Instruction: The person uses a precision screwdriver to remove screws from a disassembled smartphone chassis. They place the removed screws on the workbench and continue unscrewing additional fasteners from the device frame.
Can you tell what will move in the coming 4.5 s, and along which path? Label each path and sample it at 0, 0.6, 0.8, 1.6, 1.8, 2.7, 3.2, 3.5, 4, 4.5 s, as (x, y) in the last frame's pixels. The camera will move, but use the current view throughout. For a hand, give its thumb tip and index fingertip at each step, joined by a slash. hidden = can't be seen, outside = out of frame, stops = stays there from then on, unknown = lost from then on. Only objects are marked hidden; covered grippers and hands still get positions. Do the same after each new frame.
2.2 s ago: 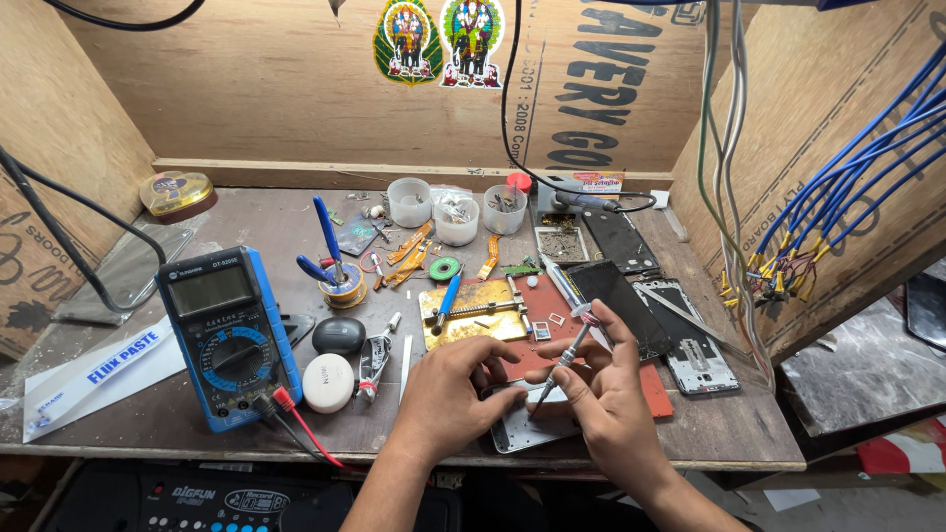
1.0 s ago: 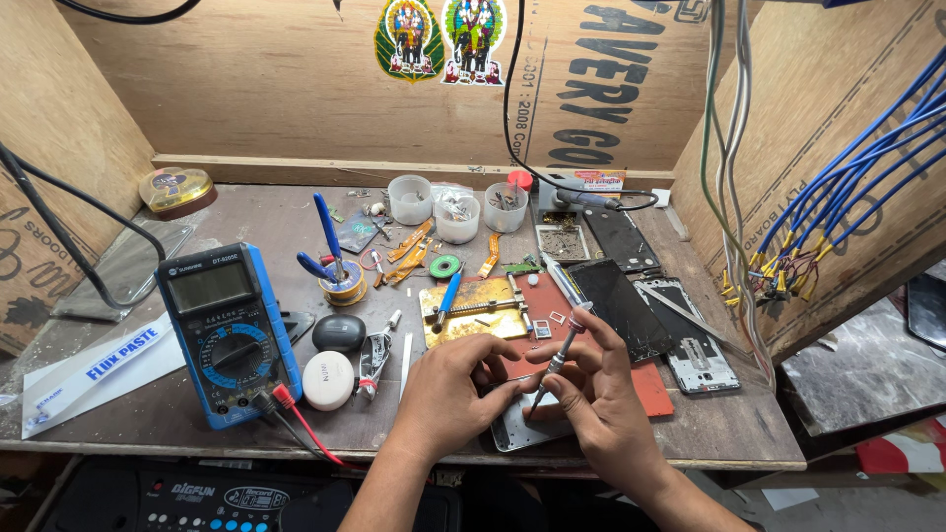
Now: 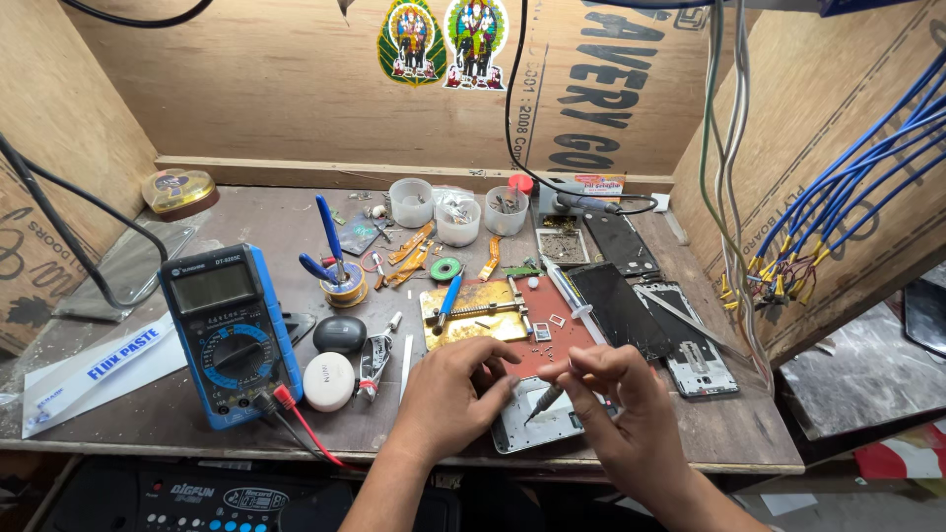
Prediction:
precision screwdriver with pink cap: (554, 392) (547, 394) (544, 402) (544, 383) (544, 383) (538, 380) (531, 387) (538, 382) (561, 319) (552, 331)
left hand: (513, 383)/(511, 364) (521, 393)/(515, 364) (522, 390)/(514, 366) (519, 398)/(511, 391) (517, 393)/(508, 384) (405, 298)/(420, 309) (513, 443)/(487, 335) (514, 458)/(492, 338) (516, 458)/(498, 348) (515, 460)/(497, 349)
right hand: (562, 387)/(581, 365) (552, 409)/(564, 376) (545, 401)/(564, 364) (539, 392)/(556, 351) (537, 394)/(555, 351) (534, 396)/(553, 347) (524, 418)/(538, 359) (517, 404)/(549, 346) (567, 337)/(539, 292) (551, 347)/(540, 298)

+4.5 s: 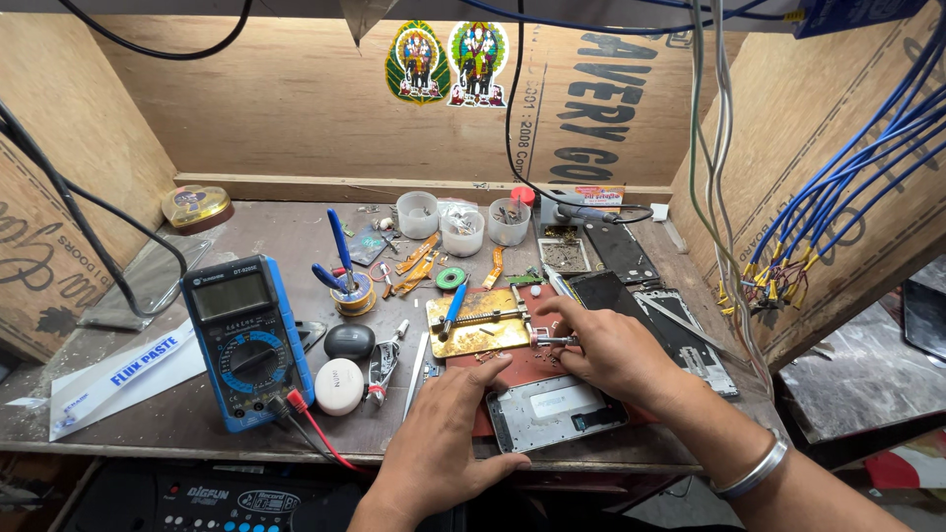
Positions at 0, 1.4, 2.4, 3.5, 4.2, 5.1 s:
precision screwdriver with pink cap: (556, 340) (574, 421) (604, 379) (595, 383) (582, 412) (586, 399)
right hand: (555, 355)/(544, 308) (568, 438)/(585, 403) (602, 393)/(632, 323) (587, 400)/(619, 327) (569, 441)/(595, 399) (577, 435)/(608, 380)

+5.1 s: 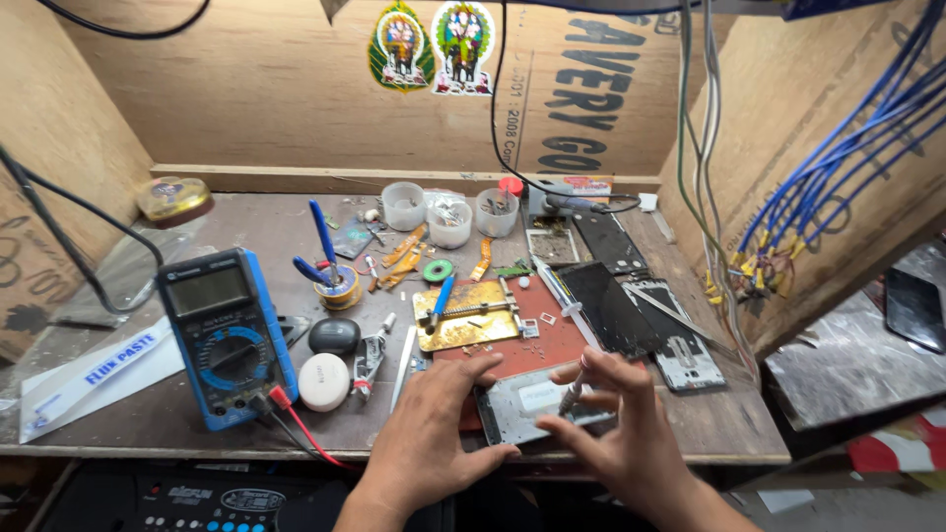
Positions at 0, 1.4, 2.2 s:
precision screwdriver with pink cap: (575, 390) (604, 306) (553, 328)
right hand: (566, 426)/(597, 370) (591, 318)/(596, 260) (550, 349)/(554, 304)

